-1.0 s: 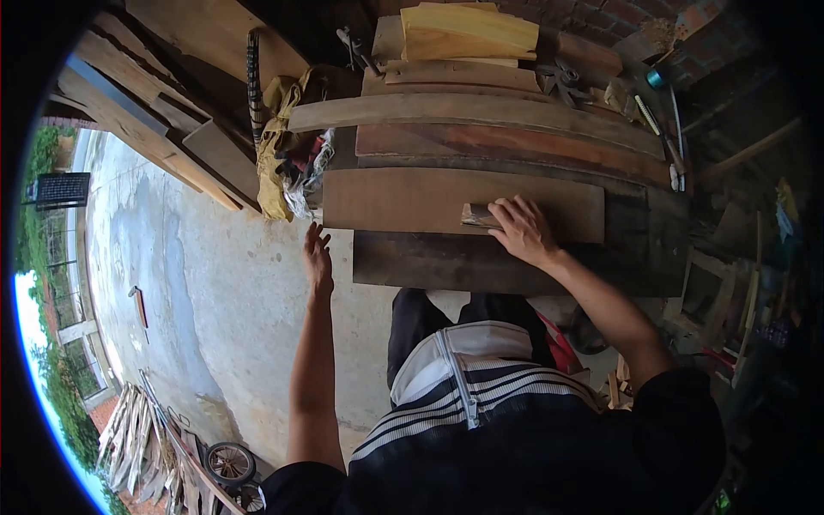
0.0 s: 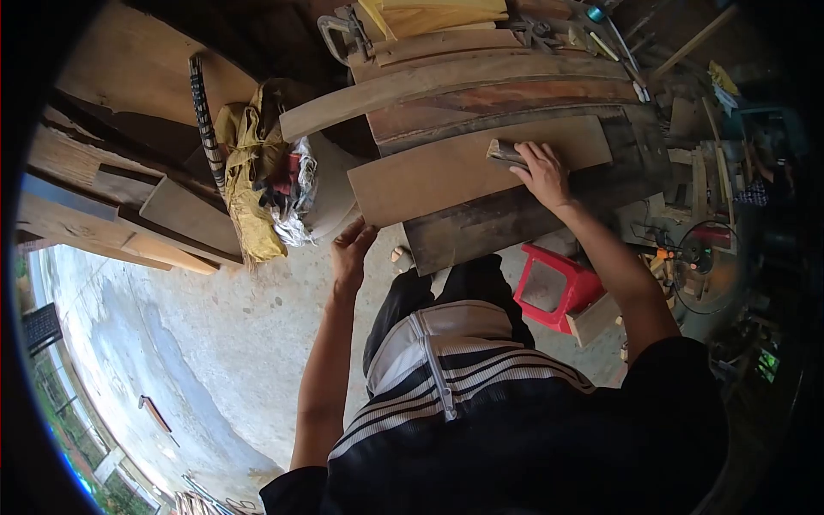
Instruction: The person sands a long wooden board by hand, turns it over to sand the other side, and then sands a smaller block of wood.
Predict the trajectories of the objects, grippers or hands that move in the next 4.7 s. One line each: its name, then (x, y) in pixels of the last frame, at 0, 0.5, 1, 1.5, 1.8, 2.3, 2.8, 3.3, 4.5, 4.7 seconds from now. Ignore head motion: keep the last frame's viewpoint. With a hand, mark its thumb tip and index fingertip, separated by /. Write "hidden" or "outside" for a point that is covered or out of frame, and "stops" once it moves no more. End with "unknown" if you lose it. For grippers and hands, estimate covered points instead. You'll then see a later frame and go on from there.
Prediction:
sandpaper-wrapped sanding block: (518, 154) (412, 176) (363, 181) (440, 153) (391, 176) (382, 207) (434, 208) (473, 198) (482, 185) (397, 173)
right hand: (508, 171)/(510, 149) (413, 189)/(407, 170) (359, 194)/(354, 176) (435, 166)/(437, 149) (388, 189)/(381, 170) (377, 217)/(370, 201) (436, 222)/(422, 204) (470, 213)/(460, 193) (476, 201)/(475, 177) (400, 188)/(402, 167)

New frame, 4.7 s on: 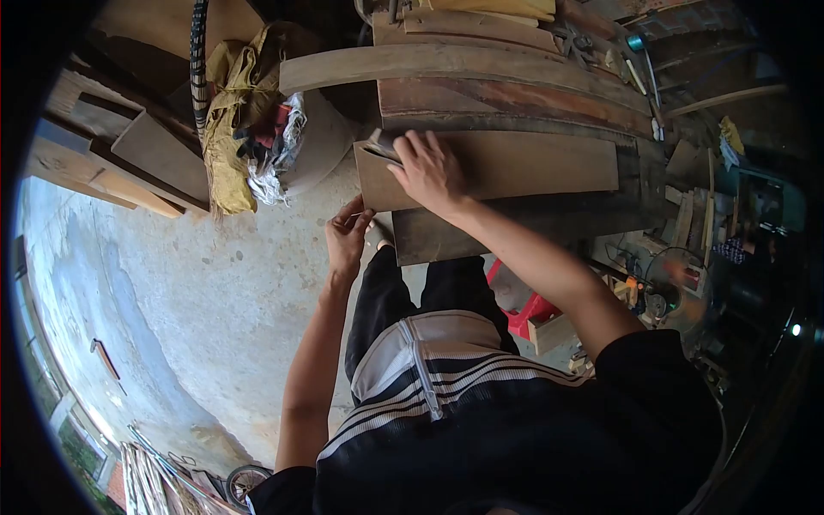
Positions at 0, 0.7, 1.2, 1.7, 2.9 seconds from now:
sandpaper-wrapped sanding block: (399, 153) (362, 162) (485, 193) (510, 196) (477, 145)
left hand: (371, 211)/(367, 195) (372, 211)/(368, 195) (371, 213)/(372, 196) (342, 195)/(366, 195) (372, 210)/(371, 198)
right hand: (398, 170)/(407, 149) (358, 179)/(360, 158) (473, 206)/(476, 187) (494, 211)/(497, 186) (461, 165)/(468, 144)

